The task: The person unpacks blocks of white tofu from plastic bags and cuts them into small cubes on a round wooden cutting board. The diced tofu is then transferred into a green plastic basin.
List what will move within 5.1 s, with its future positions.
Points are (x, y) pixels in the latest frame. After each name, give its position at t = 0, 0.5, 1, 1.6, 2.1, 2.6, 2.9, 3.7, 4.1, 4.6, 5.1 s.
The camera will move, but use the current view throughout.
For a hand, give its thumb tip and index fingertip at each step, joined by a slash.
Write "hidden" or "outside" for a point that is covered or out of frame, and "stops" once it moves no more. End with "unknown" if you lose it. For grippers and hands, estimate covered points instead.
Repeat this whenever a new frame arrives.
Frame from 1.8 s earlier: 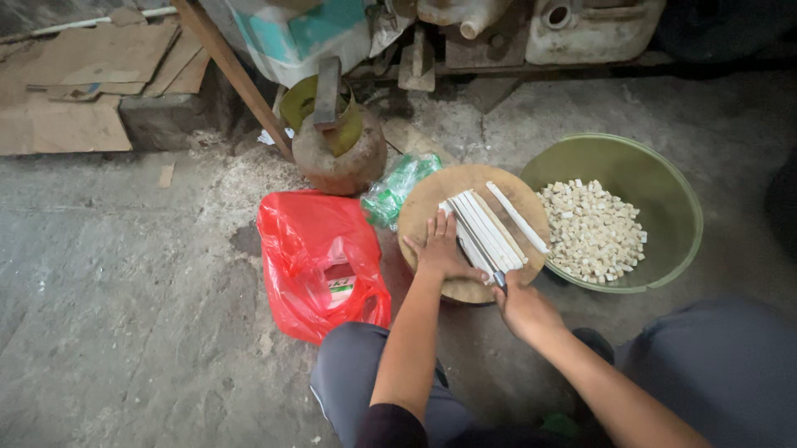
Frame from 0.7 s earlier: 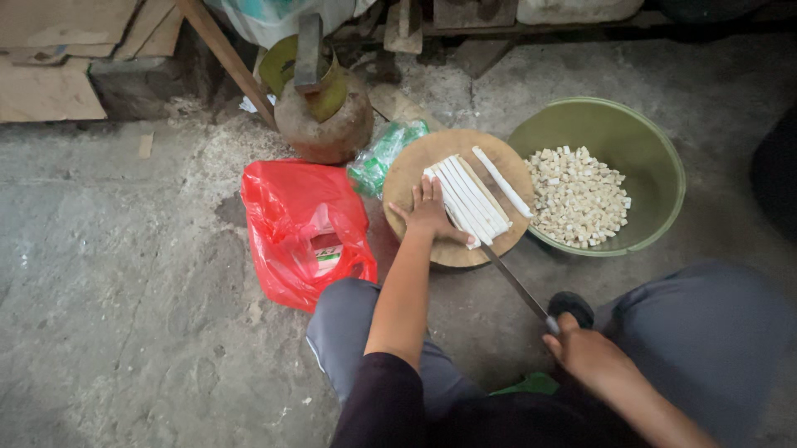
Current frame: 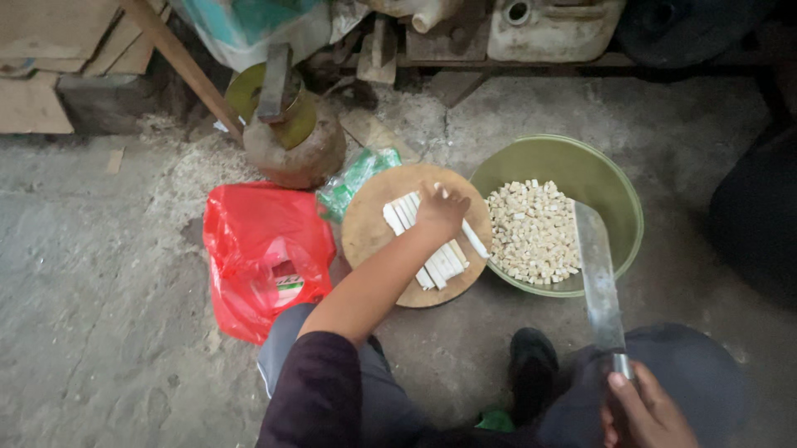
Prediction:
cleaver knife: (601, 292) (613, 296) (601, 288) (488, 246) (471, 234) (472, 234) (466, 231) (464, 227) (464, 217) (459, 223) (460, 226)
left hand: (459, 223)/(466, 201) (461, 229)/(462, 222) (397, 272)/(462, 231) (426, 271)/(426, 208) (453, 245)/(421, 209) (452, 248)/(428, 206) (452, 270)/(434, 209) (447, 255)/(441, 221) (446, 250)/(443, 223) (449, 251)/(448, 222) (448, 248)/(449, 220)
right hand: (610, 373)/(603, 375) (616, 374)/(613, 376) (605, 366)/(606, 376) (492, 294)/(505, 292) (480, 273)/(497, 274) (480, 271)/(498, 270) (480, 268)/(495, 267) (481, 261)/(495, 264) (484, 260)/(496, 264) (474, 267)/(490, 269) (475, 263)/(489, 265)

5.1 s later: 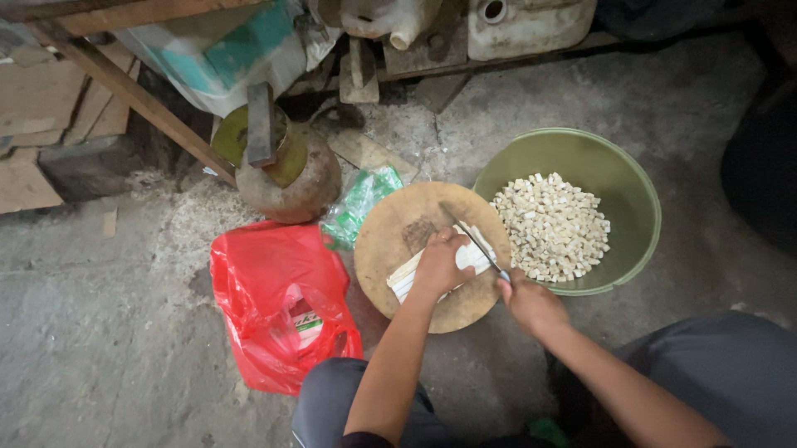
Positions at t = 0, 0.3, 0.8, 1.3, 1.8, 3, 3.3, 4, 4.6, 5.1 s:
cleaver knife: (479, 244) (478, 237) (482, 236) (478, 245) (482, 234) (499, 233) (477, 239) (465, 244) (463, 251) (470, 252)
bunch of white tofu strips: (438, 260) (440, 266) (438, 268) (438, 273) (436, 271) (433, 272) (438, 273) (437, 271) (435, 278) (432, 279)
left hand: (472, 270)/(468, 241) (470, 272)/(467, 244) (471, 273)/(467, 247) (471, 273)/(468, 245) (468, 272)/(462, 246) (471, 274)/(461, 248) (469, 285)/(460, 250) stops
right hand: (502, 281)/(515, 279) (504, 268)/(512, 272) (506, 264)/(516, 270) (505, 283)/(519, 284) (505, 263)/(514, 269) (519, 263)/(533, 267) (505, 290)/(501, 262) (490, 297)/(486, 269) (493, 307)/(488, 275) (490, 285)/(488, 258)

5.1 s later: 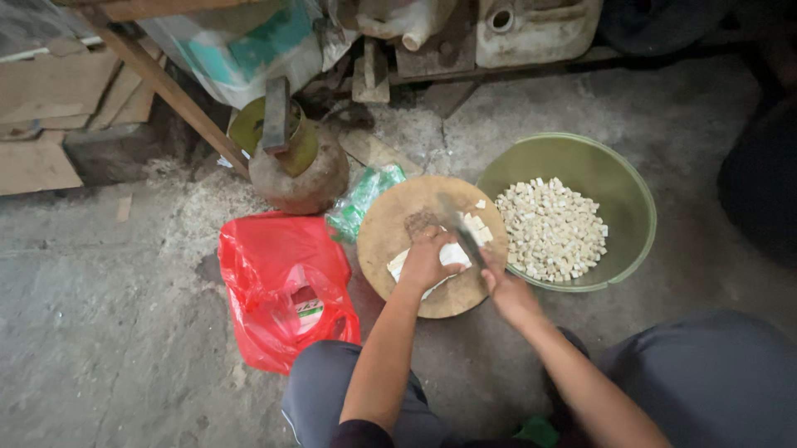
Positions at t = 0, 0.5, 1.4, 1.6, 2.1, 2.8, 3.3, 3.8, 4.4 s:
cleaver knife: (466, 236) (508, 230) (457, 243) (454, 242) (456, 240) (487, 218) (459, 254) (449, 247) (449, 249)
left hand: (462, 267)/(454, 238) (457, 283)/(453, 239) (453, 271)/(446, 248) (454, 272)/(448, 248) (453, 270)/(446, 248) (454, 268)/(446, 258) (452, 275)/(450, 256) (450, 273)/(447, 254) (449, 274)/(442, 253)
right hand: (484, 268)/(483, 243) (521, 263)/(527, 240) (488, 302)/(483, 268) (482, 296)/(477, 263) (486, 294)/(481, 264) (506, 260)/(506, 235) (483, 304)/(480, 273) (471, 294)/(467, 263) (480, 307)/(475, 274)

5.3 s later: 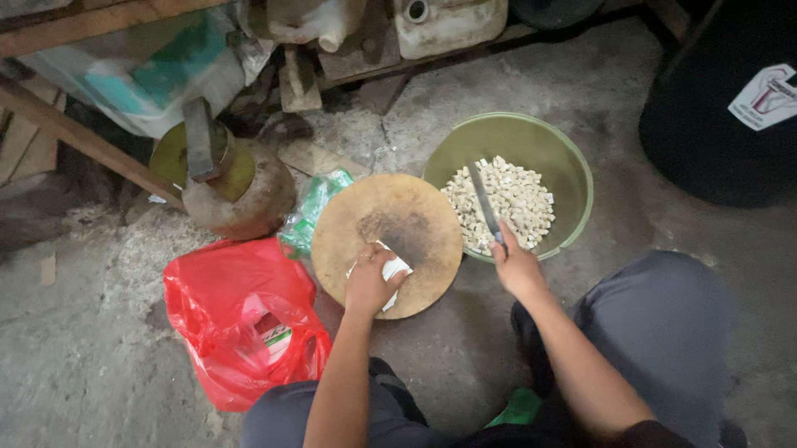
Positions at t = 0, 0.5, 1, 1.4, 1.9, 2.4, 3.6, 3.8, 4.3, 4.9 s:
cleaver knife: (486, 204) (422, 233) (408, 253) (410, 241) (401, 240) (402, 238) (431, 218) (439, 219) (394, 244) (402, 243)
bunch of white tofu strips: (381, 270) (380, 274) (386, 263) (394, 255) (391, 257) stops
left hand: (405, 275)/(393, 259) (406, 292)/(382, 245) (402, 282)/(364, 226) (414, 275)/(378, 226) (399, 266)/(389, 244) (398, 266)/(388, 246) (400, 265)/(390, 247) (404, 264)/(389, 251) (401, 274)/(390, 252) (403, 273)/(391, 251)
right hand: (494, 247)/(503, 224) (448, 276)/(448, 248) (438, 295)/(435, 267) (448, 288)/(441, 257) (444, 292)/(432, 261) (434, 276)/(427, 249) (454, 257)/(453, 234) (460, 259)/(458, 230) (438, 296)/(426, 264) (434, 281)/(427, 253)

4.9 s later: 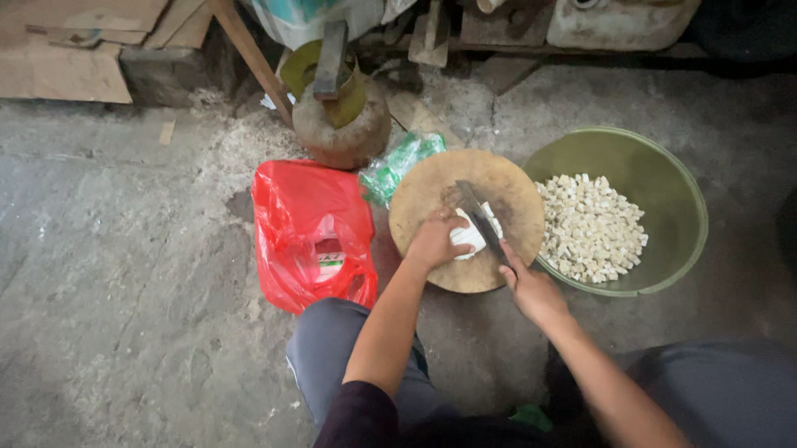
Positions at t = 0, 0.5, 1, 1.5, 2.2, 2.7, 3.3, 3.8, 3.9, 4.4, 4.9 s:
cleaver knife: (483, 224) (470, 221) (481, 228) (470, 228) (469, 232) (463, 228) (470, 241) (461, 237) (459, 233) (468, 243) (548, 208)
left hand: (472, 253)/(468, 228) (473, 252)/(465, 229) (468, 253)/(460, 229) (463, 253)/(459, 233) (460, 252)/(456, 233) (462, 256)/(459, 235) (463, 256)/(458, 241) (460, 253)/(455, 241) (460, 252)/(454, 241) (463, 252)/(456, 240) (491, 269)/(460, 214)
right hand: (502, 272)/(504, 242) (489, 279)/(490, 247) (500, 279)/(505, 248) (493, 289)/(493, 255) (493, 292)/(494, 259) (485, 286)/(486, 256) (486, 299)/(490, 264) (483, 299)/(484, 262) (482, 298)/(482, 262) (485, 289)/(489, 259) (576, 261)/(579, 225)

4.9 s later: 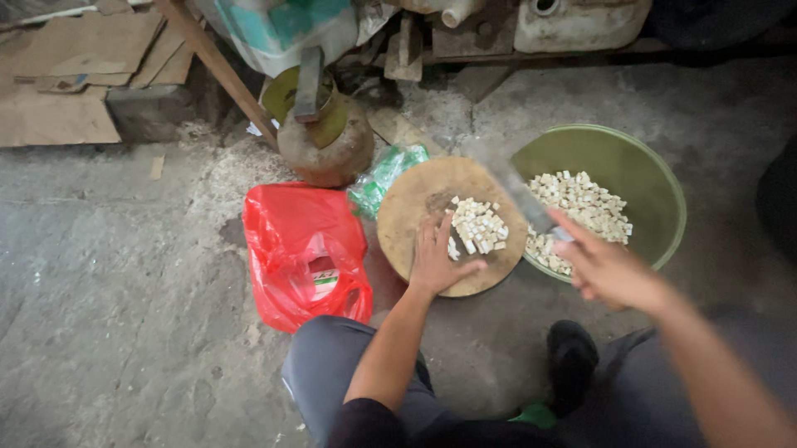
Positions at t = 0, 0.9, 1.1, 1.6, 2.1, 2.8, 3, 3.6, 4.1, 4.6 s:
cleaver knife: (527, 199) outside (794, 128) (596, 157) (544, 193) (548, 178) (583, 159) (609, 147) (527, 157) (541, 151)
white tofu block: hidden hidden hidden hidden hidden hidden (330, 252) (404, 185) (479, 262) (487, 252)
red plastic bag: (305, 255) (305, 255) (305, 255) (317, 249) (321, 246) (317, 224) (322, 213) stops
left hand: (481, 264)/(446, 214) (605, 159)/(550, 124) (526, 91)/(509, 70) (270, 263)/(277, 253) (332, 235)/(336, 231) (309, 231)/(317, 223) (339, 273)/(345, 256) (407, 189)/(394, 170) (478, 250)/(476, 223) (493, 241)/(488, 215)
right hand: (557, 247)/(557, 213) (795, 222)/outside (770, 222)/(792, 189) (630, 237)/(626, 219) (565, 250)/(573, 249) (573, 242)/(579, 235) (600, 228)/(594, 216) (622, 216)/(615, 218) (515, 239)/(554, 219) (510, 240)/(558, 228)

